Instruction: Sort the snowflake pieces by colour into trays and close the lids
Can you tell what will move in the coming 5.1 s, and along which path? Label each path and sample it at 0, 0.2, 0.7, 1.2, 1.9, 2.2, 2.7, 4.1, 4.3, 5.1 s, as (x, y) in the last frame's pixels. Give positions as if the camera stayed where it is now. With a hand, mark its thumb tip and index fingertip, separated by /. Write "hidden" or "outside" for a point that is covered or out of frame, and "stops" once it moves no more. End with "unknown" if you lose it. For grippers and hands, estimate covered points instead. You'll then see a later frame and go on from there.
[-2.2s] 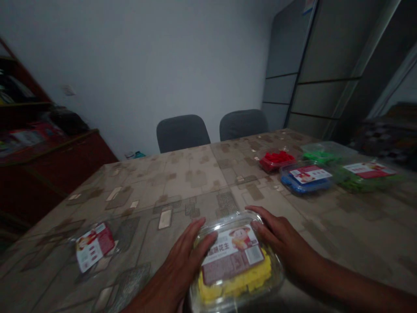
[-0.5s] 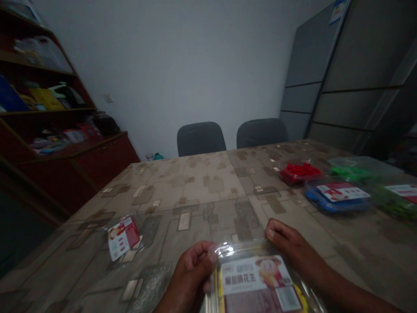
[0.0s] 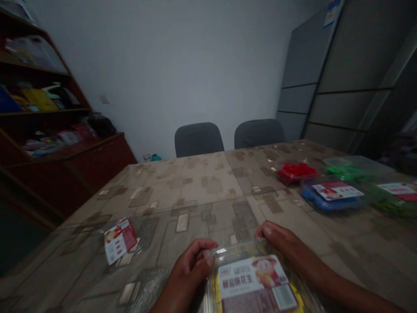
clear plastic lid with peanut label: (254, 283) (255, 284) (254, 285) (254, 287) (264, 305) (263, 304) (260, 297) (277, 245) (271, 242) (248, 233)
clear tray of yellow snowflake pieces: (259, 296) (259, 297) (258, 299) (257, 299) (258, 304) (258, 305) (259, 307) (259, 298) (258, 297) (263, 298)
left hand: (217, 253)/(215, 250) (214, 254)/(214, 251) (215, 254)/(214, 253) (227, 277)/(222, 265) (231, 312)/(224, 289) (230, 303)/(223, 287) outside/(225, 277) (208, 275)/(214, 269) (205, 272)/(210, 264) (219, 220)/(224, 216)
right hand: (264, 225)/(264, 244) (267, 223)/(263, 240) (266, 237)/(263, 250) (268, 240)/(266, 250) (272, 251)/(282, 272) (270, 249)/(280, 269) (266, 242)/(275, 260) (281, 210)/(288, 224) unknown

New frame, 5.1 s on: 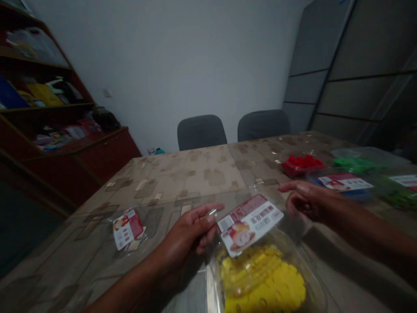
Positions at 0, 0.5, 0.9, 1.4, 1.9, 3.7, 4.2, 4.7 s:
clear plastic lid with peanut label: (251, 223) (260, 266) (264, 272) (255, 239) (277, 196) hidden hidden (282, 239)
clear tray of yellow snowflake pieces: (262, 282) (262, 282) (262, 282) (256, 277) (262, 273) (262, 273) (262, 273) (268, 276)
left hand: (222, 210)/(226, 206) (230, 246)/(231, 236) (228, 247)/(236, 237) (223, 223)/(218, 228) (263, 223)/(255, 229) unknown
right hand: (295, 187)/(281, 195) (285, 237)/(290, 243) (282, 232)/(269, 236) (301, 205)/(290, 203) (290, 206)/(284, 200) unknown

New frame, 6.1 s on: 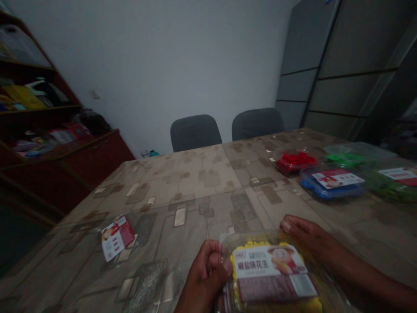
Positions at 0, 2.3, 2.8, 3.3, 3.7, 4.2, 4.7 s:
clear plastic lid with peanut label: (272, 270) (273, 290) (272, 297) (272, 282) (263, 263) stops
clear tray of yellow snowflake pieces: (274, 285) (266, 280) (261, 282) (267, 281) (265, 278) stops
right hand: (280, 220)/(293, 239) (299, 241)/(288, 258) (295, 278)/(273, 274) (274, 229)/(283, 248) (266, 207)/(266, 226) (275, 219)/(281, 236) (264, 215)/(269, 229)

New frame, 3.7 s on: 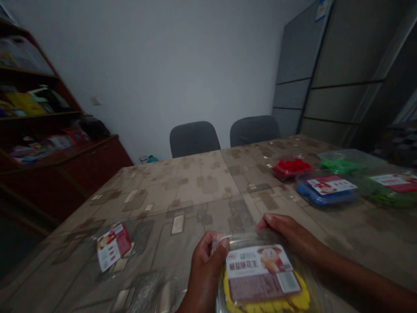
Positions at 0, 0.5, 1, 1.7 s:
left hand: (230, 239)/(223, 250) (229, 239)/(223, 249) (231, 240)/(223, 228) (229, 244)/(229, 243)
right hand: (263, 214)/(263, 233) (271, 226)/(278, 243) (262, 222)/(266, 237) (267, 221)/(268, 235)

